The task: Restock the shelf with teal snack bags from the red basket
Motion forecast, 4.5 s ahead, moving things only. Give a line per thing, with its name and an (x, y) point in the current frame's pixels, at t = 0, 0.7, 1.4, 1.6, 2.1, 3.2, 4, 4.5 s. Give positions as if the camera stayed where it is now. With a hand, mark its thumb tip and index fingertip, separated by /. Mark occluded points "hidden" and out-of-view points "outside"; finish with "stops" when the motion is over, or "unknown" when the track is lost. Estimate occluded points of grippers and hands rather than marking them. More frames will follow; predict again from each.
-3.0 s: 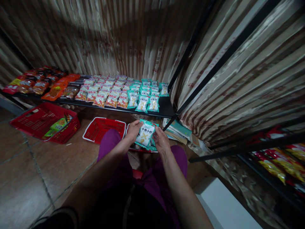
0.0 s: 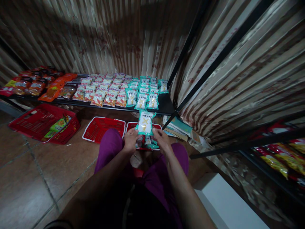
teal snack bag: (145, 123) (146, 127) (146, 131) (146, 132) (151, 131) (160, 125) (162, 120) (168, 106)
left hand: (138, 129)/(137, 129) (144, 115)/(146, 112) (150, 114)/(150, 117) (151, 116)/(152, 118) (157, 116)/(156, 117) (157, 120)/(157, 120) (160, 119)/(157, 118) (165, 106)/(163, 105)

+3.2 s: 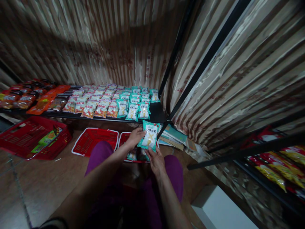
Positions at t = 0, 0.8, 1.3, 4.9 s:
teal snack bag: (149, 136) (152, 130) (158, 116) (159, 97)
left hand: (146, 132)/(146, 131) (149, 130)/(147, 129) (155, 116)/(153, 115) (160, 99)/(155, 98)
right hand: (149, 148)/(152, 143) (154, 140)/(155, 136) (161, 121)/(163, 119) unknown

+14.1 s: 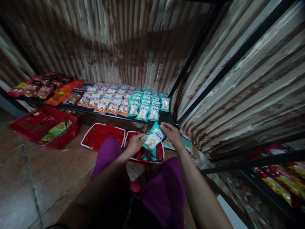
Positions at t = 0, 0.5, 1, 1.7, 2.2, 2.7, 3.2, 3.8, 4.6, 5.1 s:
teal snack bag: (153, 137) (152, 136) (153, 135) (146, 128) (149, 131) (146, 134) (147, 134) (153, 133) (160, 131) (157, 131)
left hand: (147, 138)/(147, 136) (144, 140)/(144, 137) (142, 139)/(144, 138) (139, 137)/(138, 137) (141, 136)/(141, 136) (148, 120)/(148, 120) (147, 119)/(146, 121) (151, 119)/(151, 119) (155, 119)/(152, 119) (150, 120)/(148, 118)
right hand: (160, 126)/(160, 126) (156, 123)/(156, 124) (155, 120)/(157, 122) (151, 138)/(153, 136) (154, 139)/(156, 137) (153, 142)/(153, 138) (156, 141)/(157, 139) (162, 143)/(163, 141) (160, 148)/(155, 145) (156, 148)/(155, 145)

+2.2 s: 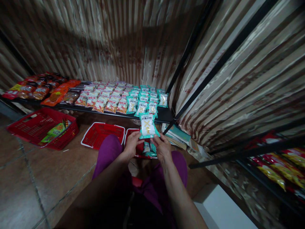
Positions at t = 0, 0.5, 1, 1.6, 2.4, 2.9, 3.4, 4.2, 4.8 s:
teal snack bag: (148, 127) (145, 130) (146, 130) (152, 129) (159, 126) (156, 126) (154, 126) (150, 133) (151, 135)
left hand: (140, 133)/(140, 133) (146, 116)/(147, 116) (146, 116)/(145, 117) (150, 115)/(150, 115) (153, 115)/(150, 114) (149, 116)/(146, 114) (147, 117)/(145, 115) (152, 118)/(147, 118) (150, 120)/(146, 121)
right hand: (154, 135)/(156, 133) (153, 137)/(153, 133) (155, 136)/(156, 134) (162, 138)/(162, 136) (159, 142)/(154, 140) (156, 143)/(155, 140) (160, 137)/(163, 140) (163, 139)/(162, 141) (165, 140)/(164, 143)

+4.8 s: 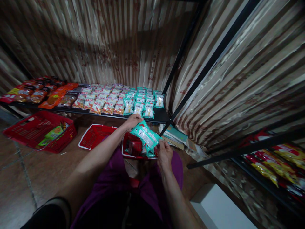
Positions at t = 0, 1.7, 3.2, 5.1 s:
teal snack bag: (146, 135) (147, 131) (159, 127) (164, 104)
left hand: (145, 120)/(142, 121) (140, 119)/(139, 120) (155, 119)/(152, 122) (165, 106)/(162, 105)
right hand: (160, 139)/(159, 143) (153, 140)/(149, 139) (163, 132)/(162, 132) unknown

